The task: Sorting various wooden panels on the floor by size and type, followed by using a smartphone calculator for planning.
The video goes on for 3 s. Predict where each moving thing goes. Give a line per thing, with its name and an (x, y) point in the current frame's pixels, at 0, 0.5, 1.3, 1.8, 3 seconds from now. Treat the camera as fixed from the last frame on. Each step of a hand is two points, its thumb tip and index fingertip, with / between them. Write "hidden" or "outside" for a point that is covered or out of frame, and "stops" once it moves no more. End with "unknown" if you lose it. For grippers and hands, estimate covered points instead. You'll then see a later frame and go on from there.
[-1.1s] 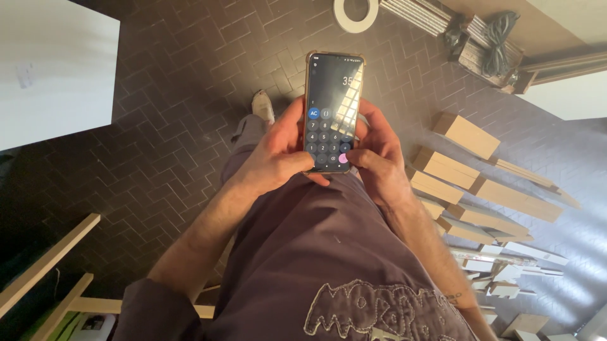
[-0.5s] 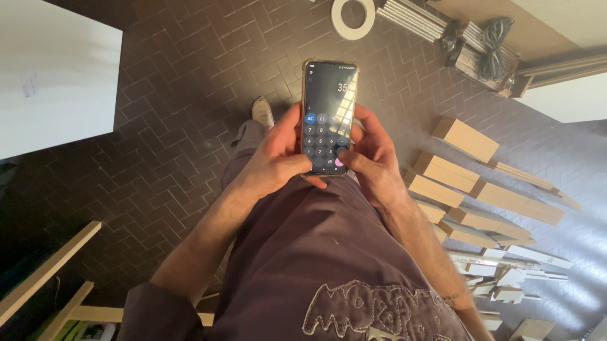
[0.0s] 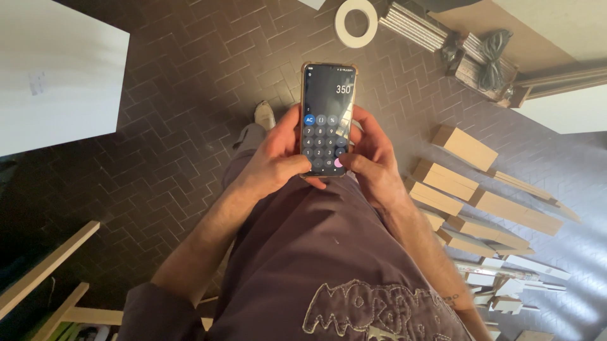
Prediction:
black smartphone in clear case: (327, 119) (323, 119) (325, 115) (331, 114) (309, 103)
left hand: (310, 167)/(326, 105) (304, 168)/(321, 104) (310, 145)/(321, 100) (318, 152)/(325, 112) (294, 140)/(311, 97)
right hand: (339, 159)/(338, 108) (336, 161)/(334, 108) (335, 157)/(336, 105) (341, 130)/(340, 111) (303, 146)/(314, 86)

